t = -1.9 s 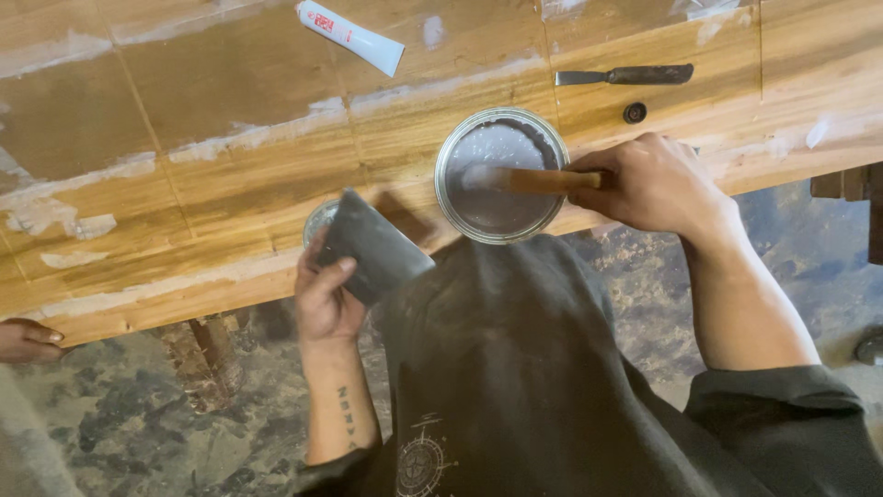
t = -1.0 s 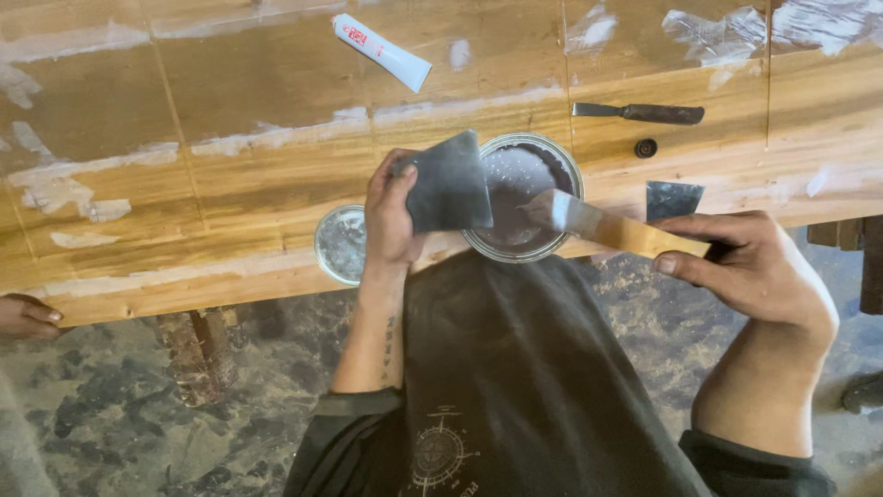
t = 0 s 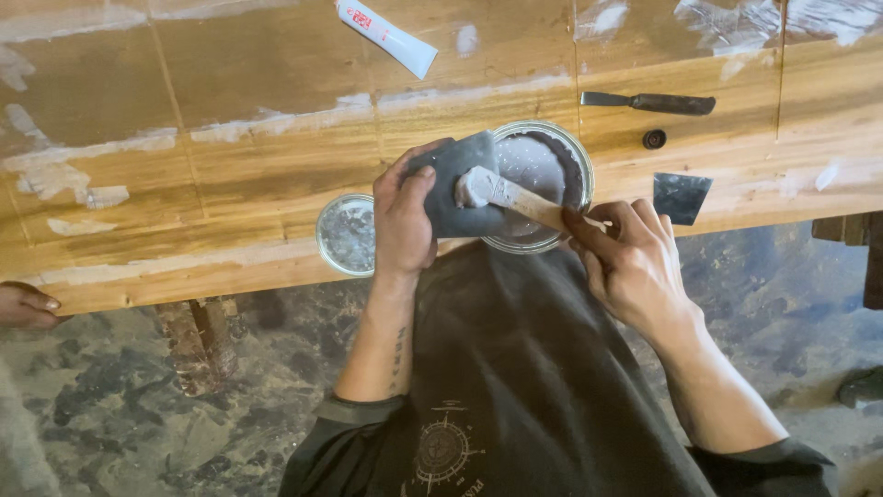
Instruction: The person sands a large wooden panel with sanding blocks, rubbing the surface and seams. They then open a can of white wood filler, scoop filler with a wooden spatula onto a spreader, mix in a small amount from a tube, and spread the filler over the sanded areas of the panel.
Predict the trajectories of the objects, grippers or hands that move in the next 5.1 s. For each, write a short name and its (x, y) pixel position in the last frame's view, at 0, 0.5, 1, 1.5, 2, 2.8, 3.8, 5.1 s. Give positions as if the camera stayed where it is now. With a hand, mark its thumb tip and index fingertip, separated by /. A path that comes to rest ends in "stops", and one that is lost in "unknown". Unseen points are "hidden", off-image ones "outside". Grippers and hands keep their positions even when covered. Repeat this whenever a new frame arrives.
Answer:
large dark metal spreader: (458, 188) (421, 199) (284, 247) (273, 304) (286, 244) (330, 228) (412, 139) (399, 153)
wooden spatula: (531, 204) (561, 195) (416, 195) (379, 174) (679, 164) (646, 126) (471, 124) (489, 178)
round metal can lid: (350, 235) (350, 235) (350, 235) (350, 237) (564, 163) (568, 180) (527, 186) (527, 186)
left hand: (429, 172)/(444, 144) (384, 191)/(393, 170) (249, 268)/(255, 235) (232, 324)/(240, 293) (240, 258)/(248, 224) (281, 237)/(300, 205) (352, 139)/(372, 113) (360, 142)/(394, 117)
right hand: (578, 243)/(563, 213) (619, 241)/(610, 213) (456, 247)/(459, 217) (395, 195)/(403, 184) (665, 175)/(654, 162) (641, 183)/(651, 184) (526, 178)/(508, 139) (550, 217)/(533, 166)

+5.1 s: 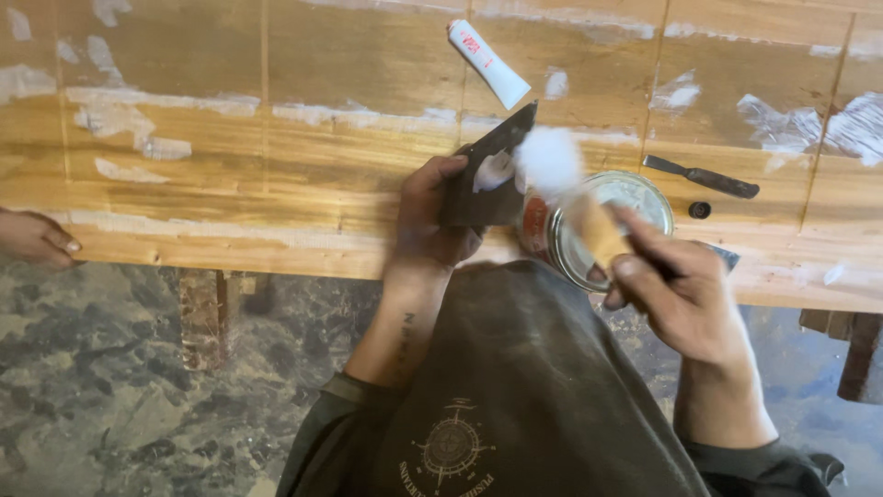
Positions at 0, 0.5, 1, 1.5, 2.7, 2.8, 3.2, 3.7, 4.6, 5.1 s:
large dark metal spreader: (490, 173) (496, 187) (493, 189) (453, 178) (358, 130) (383, 84) (482, 53) (625, 130) (768, 199) (749, 194)
wooden spatula: (582, 214) (573, 231) (580, 251) (597, 234) (620, 255) stops
white tube with red print: (488, 64) (488, 64) (488, 64) (488, 64) (489, 68) (495, 82) (519, 165) (620, 289) (749, 316) (736, 312)
small dark metal spreader: (724, 257) (724, 257) (724, 257) (724, 257) (724, 257) (724, 257) (724, 257) (675, 257) (750, 344) (802, 368)
left hand: (456, 155)/(493, 139) (462, 164)/(496, 154) (471, 166)/(500, 159) (426, 167)/(459, 158) (344, 158)/(364, 135) (382, 123)/(402, 103) (447, 104)/(480, 113) (613, 222)/(594, 178) (732, 258)/(720, 245) (718, 256)/(705, 243)
right hand: (627, 261)/(617, 211) (628, 275)/(610, 244) (639, 291)/(620, 257) (637, 279)/(630, 249) (487, 91)/(496, 51) (496, 109)/(512, 68) (505, 240)/(535, 209) (689, 250)/(713, 291) (763, 349)/(805, 316) (802, 363)/outside

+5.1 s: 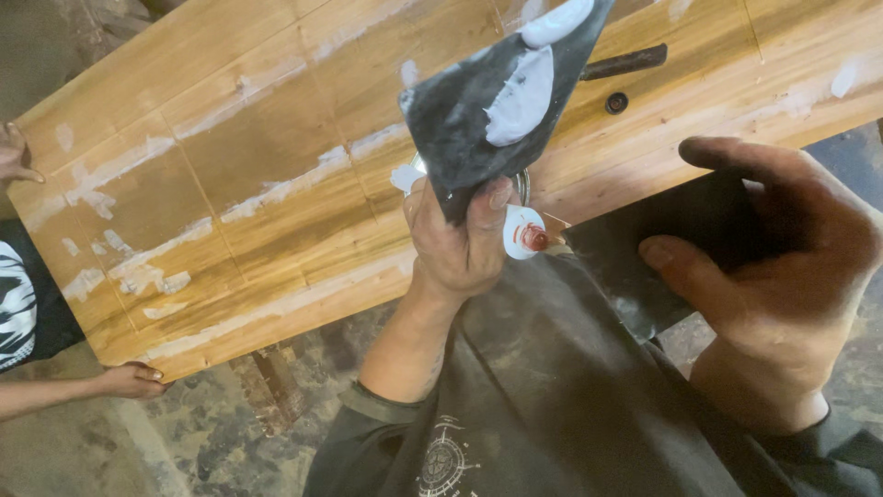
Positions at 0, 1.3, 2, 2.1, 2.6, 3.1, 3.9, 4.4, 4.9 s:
large dark metal spreader: (497, 108) (475, 125) (475, 119) (464, 117) (243, 125) (312, 140) (514, 243) (648, 280) (671, 270)
white tube with red print: (524, 232) (521, 235) (511, 223) (508, 223) (336, 208) (367, 188) (389, 155) stops
small dark metal spreader: (660, 251) (640, 260) (617, 247) (619, 248) (654, 241) (675, 273) (681, 328) (790, 345) (835, 346)
left hand: (500, 182)/(498, 172) (486, 188)/(488, 173) (481, 184)/(474, 158) (474, 186)/(473, 167) (272, 175)/(292, 158) (297, 131)/(317, 121) (455, 237)/(505, 191) (592, 265)/(644, 221) (607, 270)/(627, 212)
right hand: (650, 247)/(701, 152) (636, 252)/(682, 156) (624, 231)/(617, 161) (629, 234)/(619, 164) (668, 238)/(664, 166) (691, 265)/(701, 211) (682, 323)/(721, 343) (747, 419)/(751, 359) (842, 363)/(867, 309)

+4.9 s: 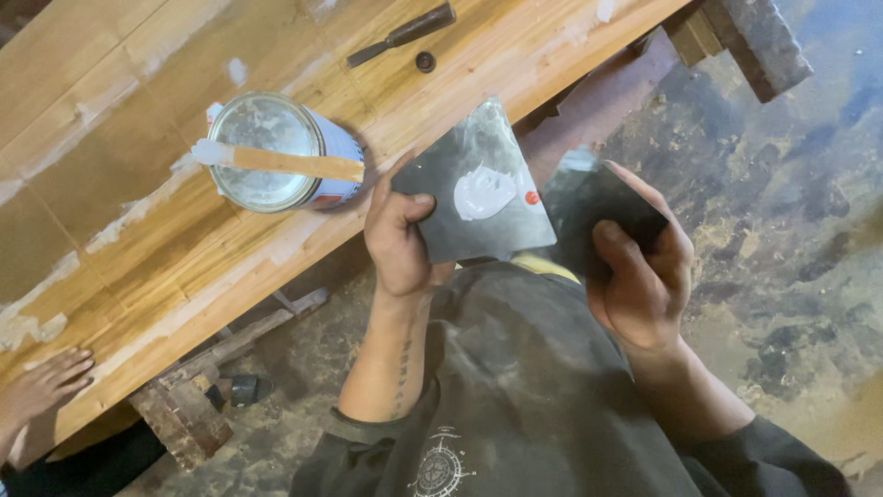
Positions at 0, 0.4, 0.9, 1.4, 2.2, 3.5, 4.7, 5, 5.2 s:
large dark metal spreader: (476, 189) (471, 186) (453, 218) (436, 219) (459, 218) (475, 216) stops
small dark metal spreader: (596, 214) (579, 257) (591, 218) (554, 217) (560, 205) (477, 236) (479, 238) (486, 218) (478, 234)
left hand: (416, 200)/(426, 145) (417, 206)/(410, 168) (399, 196)/(431, 158) (397, 180)/(416, 175) (419, 186)/(440, 160) (436, 190)/(451, 164) (435, 185)/(445, 146) (437, 188)/(452, 162) (440, 189)/(453, 162)
right hand: (609, 228)/(614, 176) (582, 274)/(566, 238) (585, 208)/(607, 163) (539, 213)/(542, 154) (555, 211)/(557, 159) (521, 247)/(489, 225) (508, 215)/(475, 218) (525, 233)/(487, 215) (517, 225)/(476, 217)

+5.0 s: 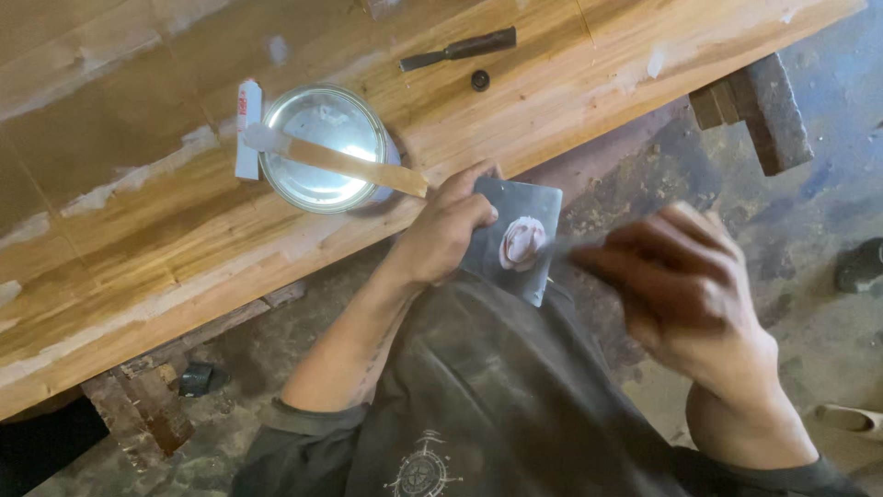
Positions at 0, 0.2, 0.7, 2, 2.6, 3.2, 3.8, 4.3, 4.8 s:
large dark metal spreader: (513, 237) (516, 238) (531, 236) (531, 228) (530, 222) (525, 220) (527, 222) (516, 217) (507, 226)
small dark metal spreader: (568, 258) (561, 273) (569, 274) (597, 221) (567, 243) (586, 244) (578, 247) (563, 254) (552, 259)
left hand: (489, 211)/(503, 187) (489, 212)/(502, 186) (504, 206)/(514, 195) (506, 219)/(503, 214) (497, 205)/(502, 173) (498, 209)/(502, 176) (494, 207)/(501, 193) (486, 203)/(489, 177) (484, 224)/(482, 181)
right hand: (606, 279)/(572, 256) (600, 271)/(565, 258) (603, 272)/(582, 261) (611, 253)/(590, 236) (625, 265)/(597, 237) (622, 275)/(592, 248) (621, 274)/(603, 245) (589, 252)/(576, 243) (582, 257)/(561, 251)

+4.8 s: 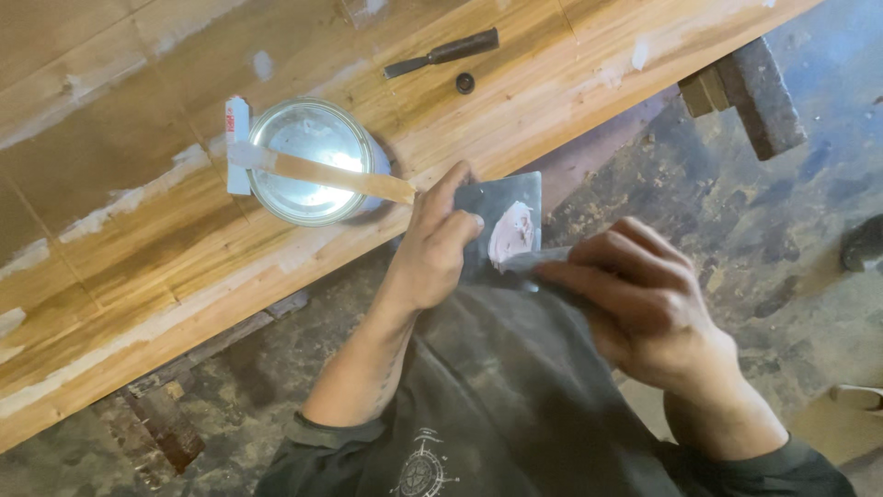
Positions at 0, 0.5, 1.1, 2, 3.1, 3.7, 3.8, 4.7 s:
large dark metal spreader: (498, 228) (486, 231) (482, 240) (479, 239) (464, 227) (465, 212) (463, 207) (480, 208)
small dark metal spreader: (541, 261) (535, 267) (532, 253) (530, 231) (509, 264) (564, 250) (572, 249) (588, 221)
left hand: (475, 227)/(471, 184) (462, 224)/(460, 193) (452, 231)/(445, 184) (450, 232)/(436, 181) (431, 225)/(426, 176) (415, 198)/(434, 169) (413, 197)/(433, 166) (443, 209)/(442, 171)
right hand: (570, 256)/(549, 253) (564, 276)/(538, 256) (558, 278)/(536, 254) (542, 255)/(528, 245) (548, 274)/(519, 256) (556, 292)/(548, 263) (579, 274)/(568, 255) (598, 235)/(612, 215)

